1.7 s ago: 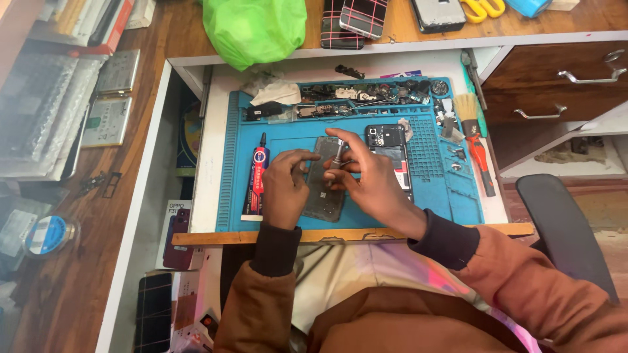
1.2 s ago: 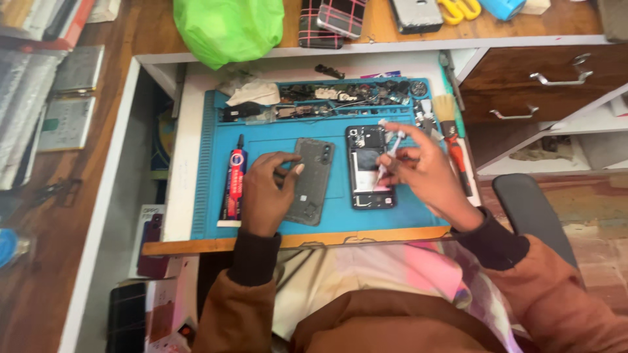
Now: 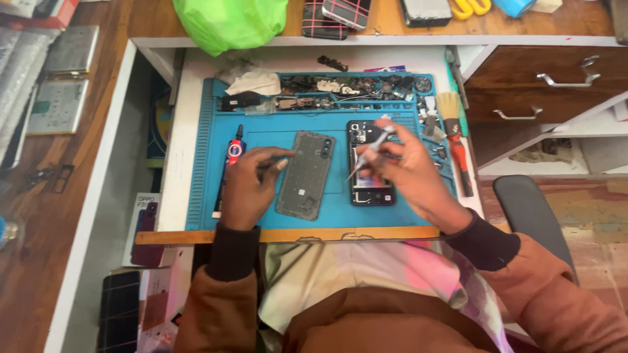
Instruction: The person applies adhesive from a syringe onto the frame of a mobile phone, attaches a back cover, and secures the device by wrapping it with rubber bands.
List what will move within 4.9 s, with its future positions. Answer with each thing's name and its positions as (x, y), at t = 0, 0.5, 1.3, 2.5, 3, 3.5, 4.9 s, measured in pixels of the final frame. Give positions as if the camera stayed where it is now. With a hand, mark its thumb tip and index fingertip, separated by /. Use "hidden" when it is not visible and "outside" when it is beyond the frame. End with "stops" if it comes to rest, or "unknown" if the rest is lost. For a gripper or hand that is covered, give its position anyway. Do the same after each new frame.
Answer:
silver precision screwdriver: (371, 151) (317, 159) (306, 171) (322, 118) (320, 121) (321, 127) (445, 144)
phone back cover: (305, 175) (305, 175) (305, 175) (305, 179) (322, 191) stops
left hand: (283, 163)/(290, 151) (278, 163)/(288, 153) (289, 174)/(282, 148) (271, 203)/(291, 188) (275, 200)/(292, 185) (283, 193)/(295, 180) (352, 112)/(359, 108)
right hand: (372, 155)/(375, 126) (311, 164)/(315, 123) (301, 183)/(302, 138) (316, 121)/(329, 87) (311, 127)/(320, 91) (319, 127)/(322, 89) (443, 144)/(452, 116)

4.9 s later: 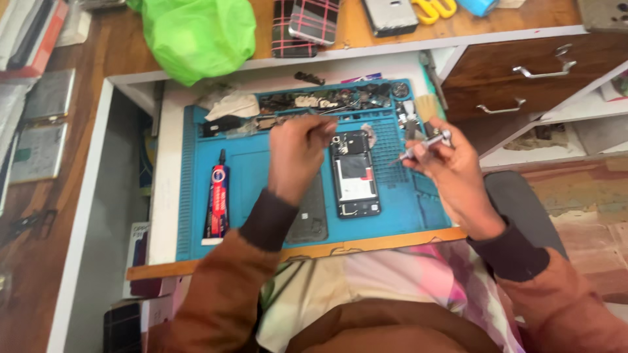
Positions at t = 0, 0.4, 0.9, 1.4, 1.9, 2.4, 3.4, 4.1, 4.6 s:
silver precision screwdriver: (424, 146) (420, 153) (417, 150) (417, 157) (409, 163) (401, 170) (375, 184) stops
phone back cover: (307, 206) (307, 206) (307, 206) (307, 206) (307, 206) (307, 206) (292, 152) (292, 171) (309, 179)
small crumpled tissue wad: (369, 134) (369, 134) (369, 134) (369, 134) (369, 134) (369, 134) (373, 134) (376, 126) (307, 133)
left hand: (326, 125)/(333, 120) (380, 82)/(390, 79) (392, 86)/(401, 82) (381, 78)/(404, 66) (383, 83)/(417, 47) (305, 142)/(302, 128) (301, 172)/(299, 134) (255, 156)/(311, 143) (280, 165)/(322, 162)
right hand: (419, 147)/(427, 118) (412, 156)/(423, 125) (410, 155)/(423, 120) (404, 157)/(424, 117) (395, 165)/(411, 126) (392, 176)/(390, 148) (373, 142)/(363, 125) (384, 131)/(387, 125) (317, 143)/(309, 131)

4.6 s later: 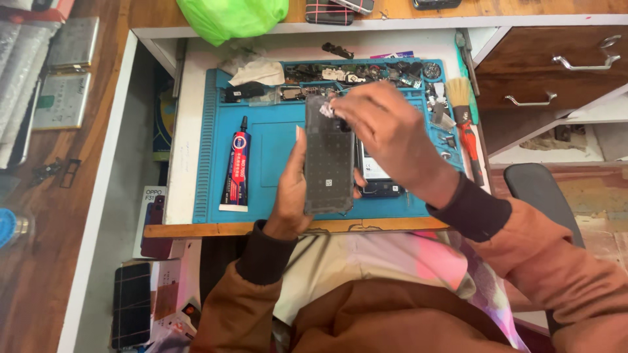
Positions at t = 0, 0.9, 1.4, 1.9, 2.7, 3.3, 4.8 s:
phone back cover: (329, 156) (319, 154) (301, 146) (302, 154) (303, 153) (309, 158) (352, 160)
small crumpled tissue wad: (328, 108) (320, 160) (316, 185) (299, 208) (343, 224) (359, 145) hidden
left hand: (299, 138)/(343, 140) (285, 135)/(329, 122) (270, 127)/(314, 109) (270, 136)/(304, 109) (267, 135)/(308, 110) (271, 141)/(324, 127) (345, 151)/(335, 124)
right hand: (342, 117)/(336, 103) (327, 173)/(313, 170) (340, 194)/(325, 188) (319, 224)/(302, 210) (354, 229)/(339, 217) (357, 147)/(345, 135) (387, 155)/(381, 143)

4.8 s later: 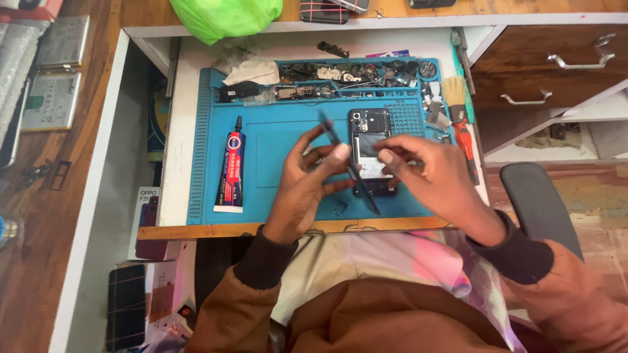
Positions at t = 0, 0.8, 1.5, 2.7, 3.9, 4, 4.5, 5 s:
phone back cover: (348, 163) (375, 143) (370, 151) (368, 153) (378, 158) (378, 158) (379, 161) (374, 152)
left hand: (341, 153)/(331, 126) (359, 136)/(358, 126) (353, 142)/(344, 116) (373, 207)/(373, 176) (366, 171)/(364, 157) (362, 169)/(361, 158) (354, 149)/(352, 136) (352, 143)/(351, 127)
right hand: (383, 157)/(378, 146) (391, 140)/(386, 121) (385, 157)/(388, 131) (363, 128)/(351, 110) (385, 143)/(376, 117) (393, 138)/(377, 129) (391, 149)/(378, 140) (400, 128)/(379, 135)

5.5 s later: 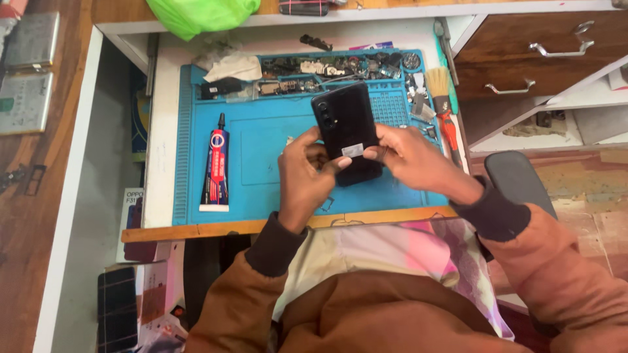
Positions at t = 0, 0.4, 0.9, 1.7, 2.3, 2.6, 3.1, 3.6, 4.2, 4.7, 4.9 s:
phone back cover: (347, 134) (323, 125) (258, 148) hidden hidden hidden hidden (319, 180) (334, 178) stops
opened phone body: (347, 134) (323, 125) (258, 148) (297, 166) (306, 189) (312, 187) (305, 173) (317, 180) (332, 179) stops
small black SIM tray: (327, 204) (327, 204) (339, 181) (360, 141) (368, 156) (360, 163) (362, 149) (352, 170) (331, 165) hidden hidden
left hand: (347, 158)/(337, 134) (332, 149)/(319, 125) (243, 124)/(266, 140) (288, 137)/(304, 115) (308, 164)/(312, 133) (319, 171)/(324, 122) (328, 185)/(274, 106) (286, 152)/(287, 117) (321, 163)/(306, 144) (323, 171)/(306, 144) (329, 177)/(314, 149)
right hand: (369, 152)/(362, 146) (361, 159)/(350, 152) (348, 210)/(325, 208) (364, 146)/(355, 132) (375, 156)/(360, 138) (374, 158)/(360, 147) (377, 151)/(365, 130) (366, 166)/(359, 158) (341, 158)/(340, 156) (323, 173)/(338, 161) (332, 180)/(332, 166)

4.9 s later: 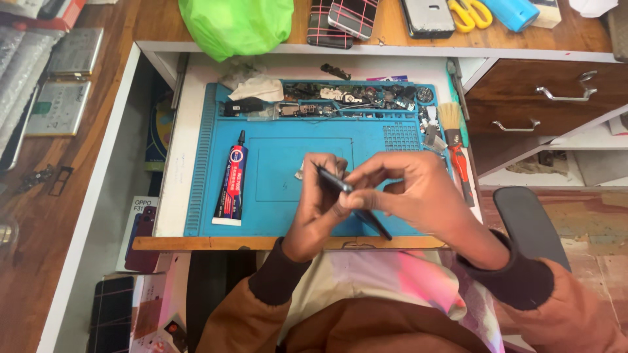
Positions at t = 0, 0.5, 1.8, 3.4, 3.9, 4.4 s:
phone back cover: (353, 202) (351, 205) (332, 217) hidden hidden hidden
opened phone body: (352, 202) (350, 204) (331, 217) (333, 204) (330, 194) (322, 203)
phone wrapped in pink rubber bands: (352, 16) (352, 16) (382, 3) (381, 14) stops
left hand: (348, 196)/(334, 169) (341, 193)/(328, 172) (294, 169)/(299, 152) (347, 185)/(298, 140) (334, 164)/(313, 135) (324, 173)/(312, 143)
right hand: (353, 199)/(351, 186) (351, 202)/(344, 192) (415, 48)/(399, 12) unknown

